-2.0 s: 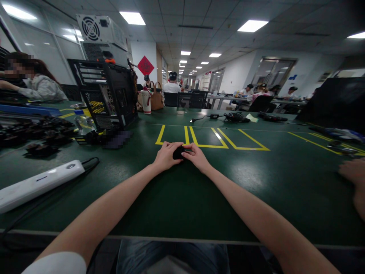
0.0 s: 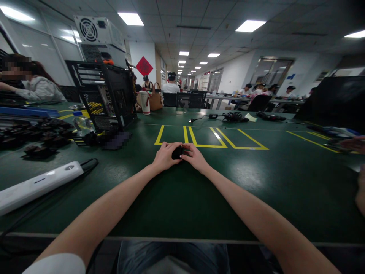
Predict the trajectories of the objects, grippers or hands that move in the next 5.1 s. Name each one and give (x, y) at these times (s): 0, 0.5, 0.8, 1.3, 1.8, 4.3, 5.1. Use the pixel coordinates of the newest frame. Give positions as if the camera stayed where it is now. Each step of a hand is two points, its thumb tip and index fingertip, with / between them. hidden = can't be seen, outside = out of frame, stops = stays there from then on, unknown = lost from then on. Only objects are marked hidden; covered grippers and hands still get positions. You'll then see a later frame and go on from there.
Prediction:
small black plastic assembly: (178, 154) (180, 153) (181, 154) (181, 152) (185, 151) (74, 201) (166, 159)
left hand: (180, 160)/(182, 144) (181, 159)/(182, 143) (182, 158)/(183, 142) (184, 158)/(179, 138) (188, 157)/(190, 142) (77, 208)/(80, 183) (170, 168)/(171, 151)
right hand: (182, 156)/(182, 146) (184, 158)/(185, 150) (186, 162)/(185, 152) (186, 162)/(185, 152) (188, 161)/(190, 152) unknown

